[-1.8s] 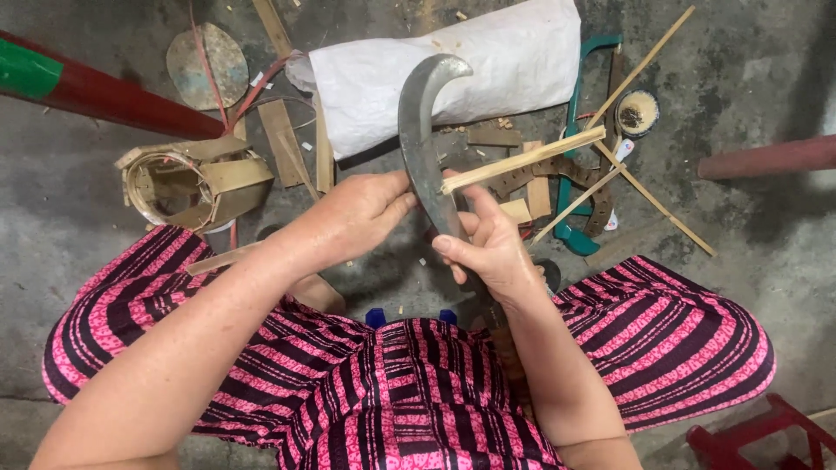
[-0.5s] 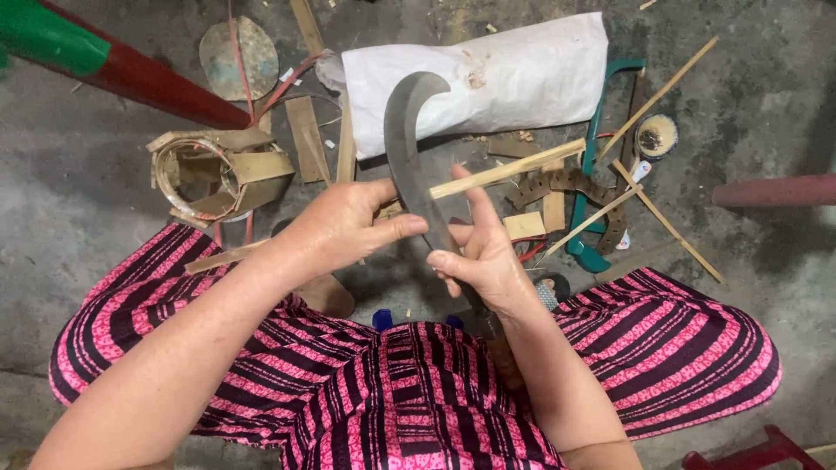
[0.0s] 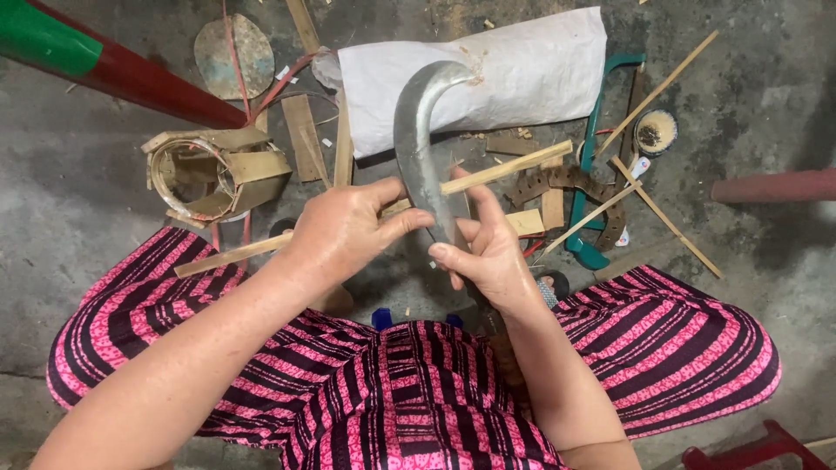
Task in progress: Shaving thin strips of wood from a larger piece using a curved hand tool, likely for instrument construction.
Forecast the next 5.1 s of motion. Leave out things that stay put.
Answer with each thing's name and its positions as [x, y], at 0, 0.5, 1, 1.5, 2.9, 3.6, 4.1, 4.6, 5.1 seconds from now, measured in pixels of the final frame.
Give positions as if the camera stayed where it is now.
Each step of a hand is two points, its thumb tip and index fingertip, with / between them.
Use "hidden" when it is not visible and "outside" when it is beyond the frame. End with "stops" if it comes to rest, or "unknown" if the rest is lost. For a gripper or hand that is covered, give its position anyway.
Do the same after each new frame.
curved hooked knife: [441, 225] [432, 232] [460, 217] [434, 228] [451, 221] [447, 225] [447, 217] [442, 225] [472, 207]
long bamboo strip: [376, 210] [393, 199] [351, 209] [368, 209] [365, 210] [367, 215] [353, 215] [347, 216] [328, 213]
left hand: [427, 217]/[406, 213] [390, 197]/[393, 216] [386, 197]/[382, 218] [422, 225]/[406, 214] [437, 208]/[406, 224] [432, 209]/[401, 228] [439, 208]/[403, 234] [404, 197]/[399, 217] [395, 194]/[391, 215]
right hand: [434, 248]/[460, 171] [422, 264]/[451, 179] [452, 234]/[480, 160] [429, 258]/[452, 171] [444, 250]/[470, 172] [441, 253]/[463, 177] [439, 249]/[458, 176] [435, 251]/[451, 174] [465, 232]/[488, 168]

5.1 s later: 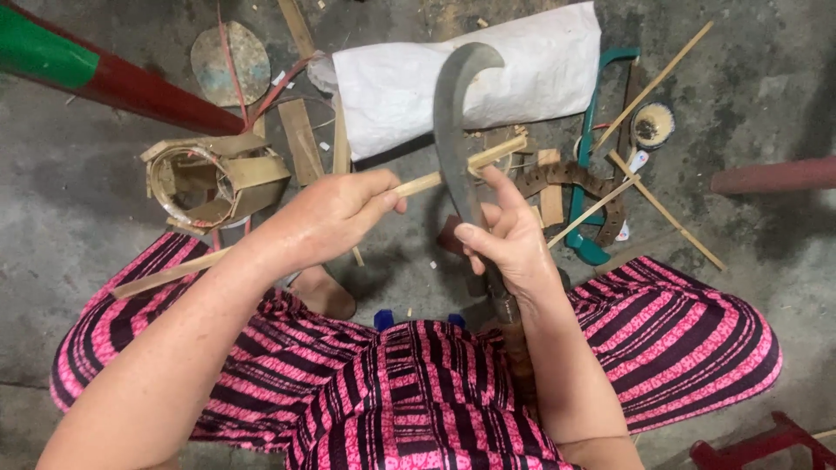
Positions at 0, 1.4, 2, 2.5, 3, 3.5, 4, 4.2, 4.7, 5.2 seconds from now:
curved hooked knife: [468, 206] [442, 223] [441, 225] [490, 206] [437, 228] [439, 226] [442, 224] [440, 227] [452, 225] [456, 222]
long bamboo strip: [324, 215] [353, 217] [359, 211] [325, 214] [328, 215] [301, 223] [293, 228] [294, 227] [313, 222] [328, 216]
left hand: [390, 195]/[387, 216] [437, 220]/[412, 225] [409, 191]/[398, 214] [399, 189]/[404, 203] [403, 193]/[396, 213] [411, 192]/[399, 208] [414, 197]/[398, 210] [411, 198]/[396, 213] [424, 212]/[417, 204] [448, 210]/[413, 213]
right hand: [462, 231]/[483, 167] [435, 247]/[456, 169] [433, 248]/[455, 172] [485, 217]/[513, 150] [430, 243]/[498, 157] [437, 242]/[512, 169] [441, 244]/[519, 170] [439, 246]/[520, 169] [449, 247]/[531, 166] [451, 243]/[536, 164]

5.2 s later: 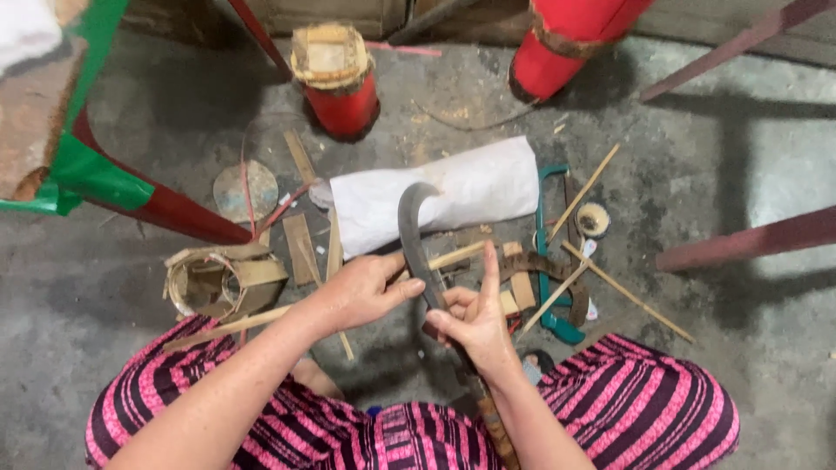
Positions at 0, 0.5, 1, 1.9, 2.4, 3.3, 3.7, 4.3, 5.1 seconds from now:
long bamboo strip: [327, 296] [351, 283] [352, 283] [344, 289] [346, 292] [329, 296] [329, 297] [324, 296] [321, 300]
left hand: [426, 286]/[398, 291] [431, 280]/[402, 285] [434, 280]/[395, 289] [436, 288]/[423, 286] [440, 287]/[420, 285] [433, 283]/[411, 291] [435, 290]/[406, 294] [434, 292]/[399, 294] [425, 290]/[399, 291]
right hand: [432, 315]/[496, 246] [439, 311]/[499, 242] [444, 311]/[494, 243] [433, 319]/[484, 247] [437, 316]/[478, 249] [433, 323]/[466, 255] [426, 323]/[471, 251] [427, 322]/[466, 250] [418, 320]/[454, 250]

